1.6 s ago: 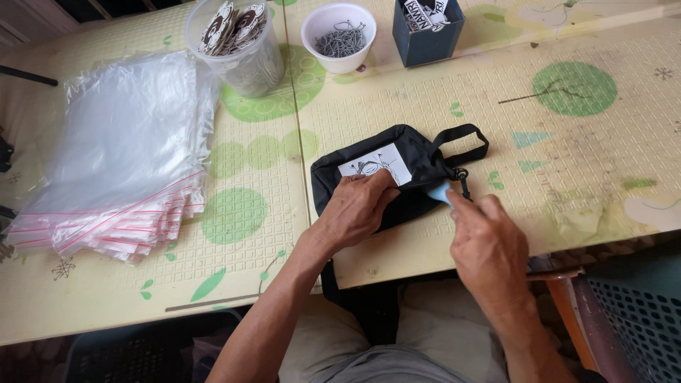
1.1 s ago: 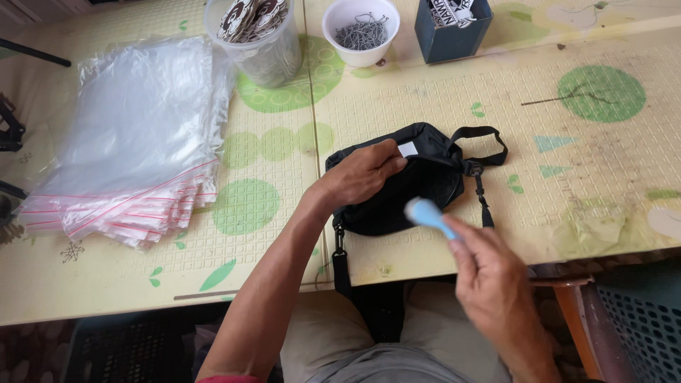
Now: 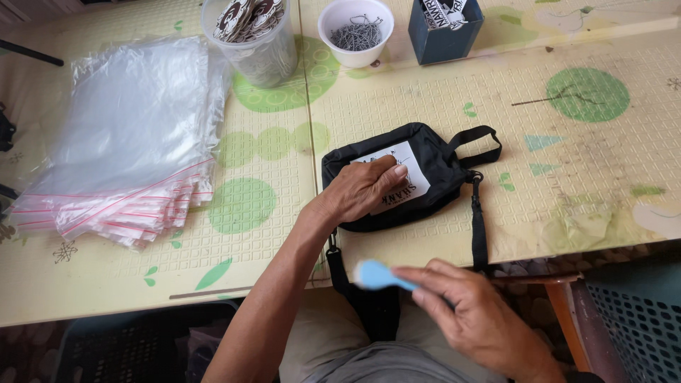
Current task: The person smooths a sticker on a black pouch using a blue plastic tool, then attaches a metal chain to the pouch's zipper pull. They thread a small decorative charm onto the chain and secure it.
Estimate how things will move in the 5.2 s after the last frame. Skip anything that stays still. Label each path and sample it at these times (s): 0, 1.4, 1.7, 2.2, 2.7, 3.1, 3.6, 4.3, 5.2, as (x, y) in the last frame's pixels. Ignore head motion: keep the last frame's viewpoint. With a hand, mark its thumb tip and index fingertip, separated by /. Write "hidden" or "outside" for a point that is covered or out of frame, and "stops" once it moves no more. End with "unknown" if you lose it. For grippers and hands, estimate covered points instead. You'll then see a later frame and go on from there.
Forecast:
black pouch with white printed patch: (392, 176) (392, 174) (392, 174) (389, 172) (390, 173) (390, 172) (391, 173) (382, 167) (380, 167)
light blue plastic brush: (402, 282) (548, 173) stops
left hand: (404, 172)/(383, 185) (351, 199)/(350, 205) (349, 192)/(347, 205) (334, 160)/(347, 193) (333, 161)/(352, 191) (334, 163)/(350, 198) (348, 196)/(349, 200) (365, 218)/(347, 200) (385, 214)/(382, 204)
right hand: (418, 294)/(394, 269) (354, 228)/(358, 228) (337, 226)/(347, 218) (335, 218)/(335, 217) (337, 217)/(335, 216) (334, 220)/(331, 218) (362, 229)/(352, 229) (457, 240)/(475, 233) (418, 209)/(426, 193)

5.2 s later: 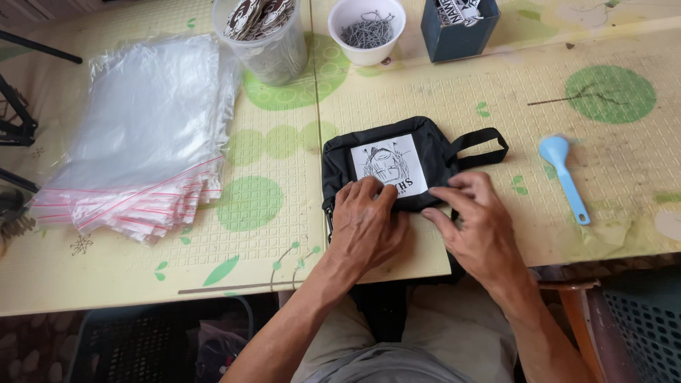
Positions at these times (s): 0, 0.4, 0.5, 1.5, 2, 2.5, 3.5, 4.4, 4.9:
left hand: (393, 215)/(390, 205) (399, 196)/(392, 195) (397, 197)/(392, 193) (406, 200)/(393, 175) (396, 194)/(394, 176) (407, 189)/(392, 172) (394, 186)/(391, 169) (398, 188)/(399, 165) (405, 179)/(409, 180)
right hand: (427, 212)/(436, 196) (436, 230)/(446, 217) (428, 220)/(435, 209) (442, 180)/(445, 146) (443, 166)/(442, 147) (443, 179)/(442, 145) (439, 181)/(437, 149) (444, 180)/(438, 144) (443, 158)/(438, 158)

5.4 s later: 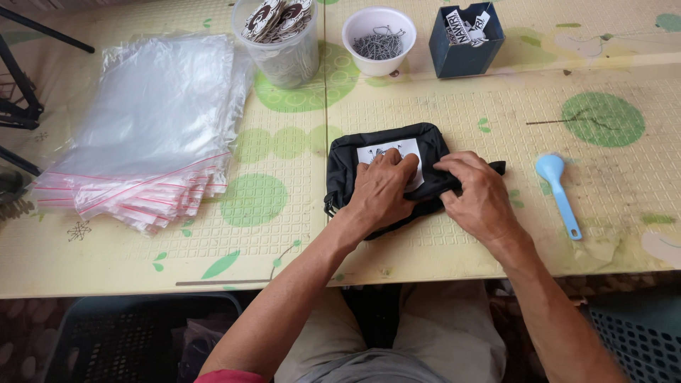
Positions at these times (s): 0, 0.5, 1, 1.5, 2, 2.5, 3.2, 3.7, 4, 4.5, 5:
left hand: (415, 200)/(405, 181) (409, 203)/(403, 187) (404, 202)/(405, 187) (404, 206)/(414, 187) (396, 171)/(397, 189) (395, 170)/(395, 189) (375, 222)/(372, 214) (407, 214)/(408, 201) (402, 211)/(402, 200) (415, 214)/(416, 199) (415, 209)/(420, 200)
right hand: (449, 190)/(435, 169) (453, 191)/(448, 172) (444, 199)/(440, 203) (460, 195)/(448, 202) (439, 208)/(433, 206) (371, 219)/(389, 219) (422, 217)/(433, 215) (448, 197)/(447, 173) (445, 194)/(440, 180) (444, 201)/(456, 191) (433, 214)/(440, 217)

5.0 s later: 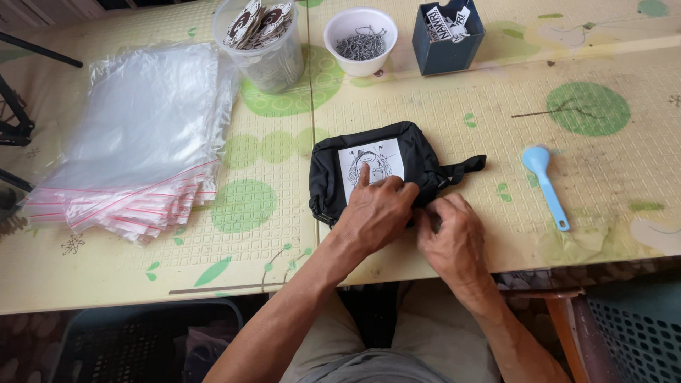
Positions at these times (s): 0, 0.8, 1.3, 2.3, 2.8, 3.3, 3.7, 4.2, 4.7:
left hand: (403, 207)/(407, 198) (404, 201)/(405, 193) (390, 209)/(412, 192) (394, 210)/(395, 205) (383, 214)/(387, 211) (346, 172)/(343, 150) (349, 171)/(341, 149) (349, 167)/(340, 149) (360, 144)/(348, 133)
right hand: (421, 210)/(428, 213) (436, 193)/(450, 179) (396, 213)/(398, 210) (402, 213)/(408, 217) (428, 210)/(440, 215) (385, 178)/(396, 149) (386, 177)/(398, 146) (378, 180)/(398, 146) (393, 118)/(397, 110)

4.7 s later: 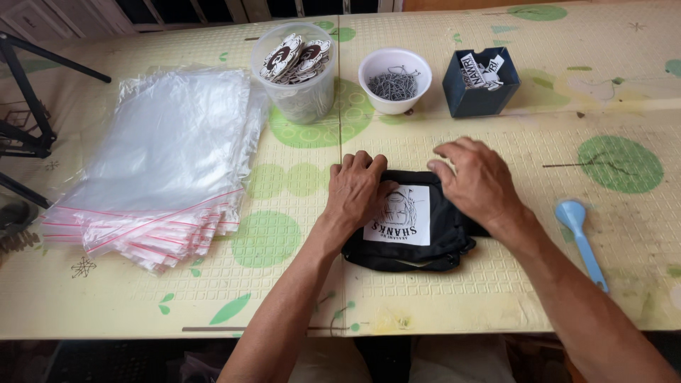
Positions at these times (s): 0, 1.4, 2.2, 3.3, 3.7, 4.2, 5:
black pouch with white printed patch: (404, 219) (392, 208) (403, 210) stops
small metal ball chain: hidden (408, 97) (404, 170) (394, 173) (388, 168) (384, 167) (398, 164)
left hand: (391, 186)/(379, 174) (358, 135)/(356, 135) (392, 172)/(390, 163) (398, 178)/(395, 174) (395, 172)/(387, 176) (394, 173)/(381, 180) (385, 158)/(379, 146)
right hand: (428, 163)/(431, 155) (403, 86)/(410, 68) (400, 155)/(410, 138) (389, 150)/(402, 143) (390, 149)/(386, 150) (388, 160)/(380, 157) (393, 151)/(392, 160)

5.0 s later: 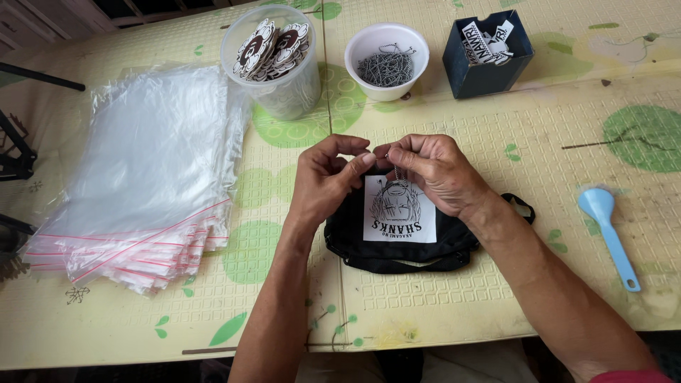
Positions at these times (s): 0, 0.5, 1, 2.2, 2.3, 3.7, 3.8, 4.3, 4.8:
small metal ball chain: (393, 166) (390, 170) (379, 159) (380, 163) (380, 161) (381, 156) (382, 156) (389, 169) (496, 261)
left hand: (377, 160)/(370, 146) (384, 162)/(373, 139) (371, 152)/(358, 132) (365, 149)/(353, 140) (365, 149)/(353, 141) (377, 158)/(360, 141) (377, 159)/(360, 142) (387, 171)/(373, 152) (460, 273)/(464, 260)
right hand: (386, 151)/(386, 162) (380, 157)/(384, 164) (381, 161)/(384, 156) (386, 150)/(378, 158) (394, 137)/(379, 152) (386, 154)/(384, 158) (386, 153)/(384, 159) (397, 167)/(398, 176) (496, 258)/(497, 262)

